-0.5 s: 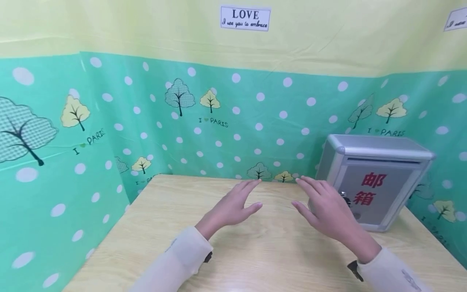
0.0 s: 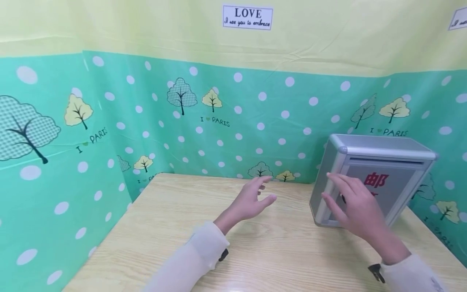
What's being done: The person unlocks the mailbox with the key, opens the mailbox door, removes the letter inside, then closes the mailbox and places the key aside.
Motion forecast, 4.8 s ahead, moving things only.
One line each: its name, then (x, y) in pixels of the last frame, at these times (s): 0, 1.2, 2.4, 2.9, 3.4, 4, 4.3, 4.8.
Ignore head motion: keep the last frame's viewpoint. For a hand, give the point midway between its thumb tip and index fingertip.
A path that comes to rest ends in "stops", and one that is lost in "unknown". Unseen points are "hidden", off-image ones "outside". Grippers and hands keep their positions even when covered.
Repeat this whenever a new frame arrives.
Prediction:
silver metal mailbox: (374, 180) (374, 180) (374, 182) (374, 181) (368, 177) (357, 169) (345, 167) (325, 163)
black-headed keys: (348, 202) (348, 202) (348, 202) (347, 200) (341, 194) (327, 187) (317, 183) (298, 180)
left hand: (273, 188) (316, 190) (329, 195) (330, 194) (324, 189) (311, 181) (301, 179) (282, 175)
right hand: (325, 187) (422, 186) (408, 198) (408, 198) (403, 193) (389, 184) (376, 182) (354, 179)

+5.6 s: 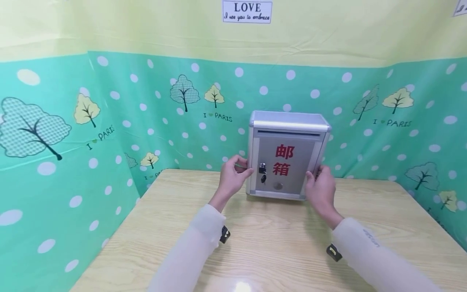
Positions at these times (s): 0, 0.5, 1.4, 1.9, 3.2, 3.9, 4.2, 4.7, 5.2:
silver metal mailbox: (285, 156) (271, 158) stops
black-headed keys: (263, 172) (250, 173) (249, 175) (249, 175) (249, 175) (249, 174) (248, 173) stops
left hand: (248, 167) (237, 170) (236, 171) stops
right hand: (313, 170) (297, 172) (296, 171) (297, 172) (270, 174) (248, 175) (243, 174) (240, 177) (243, 178)

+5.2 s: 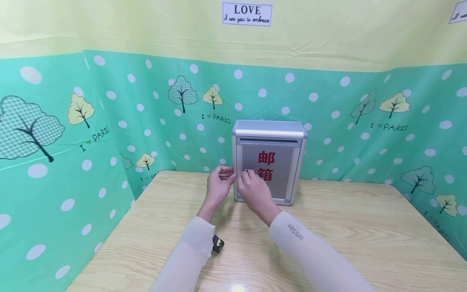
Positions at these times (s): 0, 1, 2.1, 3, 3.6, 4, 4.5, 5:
black-headed keys: (246, 173) (244, 176) (245, 179) (246, 179) (248, 181) (249, 184) (253, 190) (258, 195)
right hand: (241, 181) (239, 176) (241, 174) (241, 177) (242, 181) (245, 186) (250, 193) (256, 199)

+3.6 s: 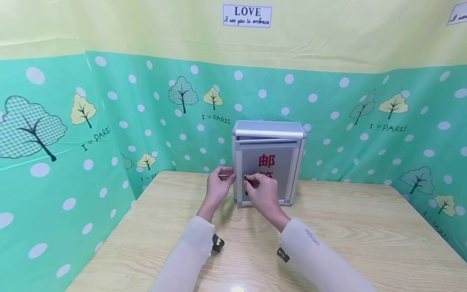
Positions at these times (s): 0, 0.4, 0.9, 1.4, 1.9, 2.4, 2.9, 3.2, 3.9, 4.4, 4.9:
black-headed keys: (247, 181) (249, 184) (253, 189) (257, 195) (264, 200) (272, 206) (282, 211) (289, 214) (307, 216) (315, 217) (316, 217)
right hand: (242, 181) (245, 186) (250, 193) (256, 199) (262, 204) (270, 209) (279, 212) (286, 215) (305, 217) (312, 216) (312, 216)

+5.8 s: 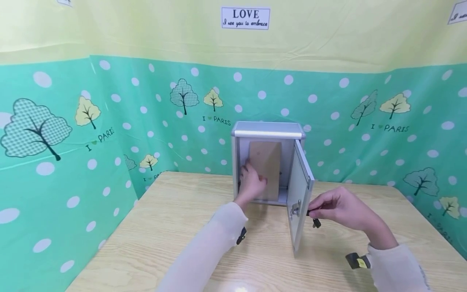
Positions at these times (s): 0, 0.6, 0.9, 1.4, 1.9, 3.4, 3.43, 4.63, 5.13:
brown paper envelope: (266, 170) (267, 170) (271, 171) (270, 171) (269, 171) (250, 155) (249, 154) (197, 138) (199, 158)
left hand: (252, 170) (253, 168) (257, 169) (259, 173) (259, 176) (242, 166) (241, 165) (190, 146) (189, 160)

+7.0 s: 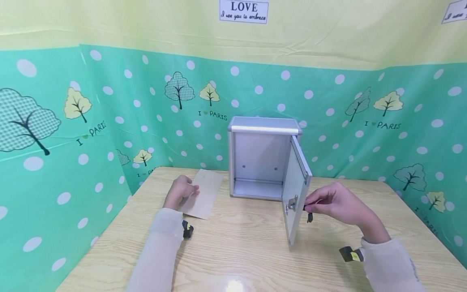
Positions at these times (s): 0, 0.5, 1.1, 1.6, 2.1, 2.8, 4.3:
black-headed keys: (308, 212) (308, 212) (308, 212) (308, 212) (308, 211) (308, 211) (287, 209)
left hand: (189, 187) (189, 188) (193, 182) (199, 173) (210, 166) (224, 162) (226, 164)
right hand: (306, 210) (306, 210) (306, 210) (306, 210) (306, 210) (305, 210) (285, 208)

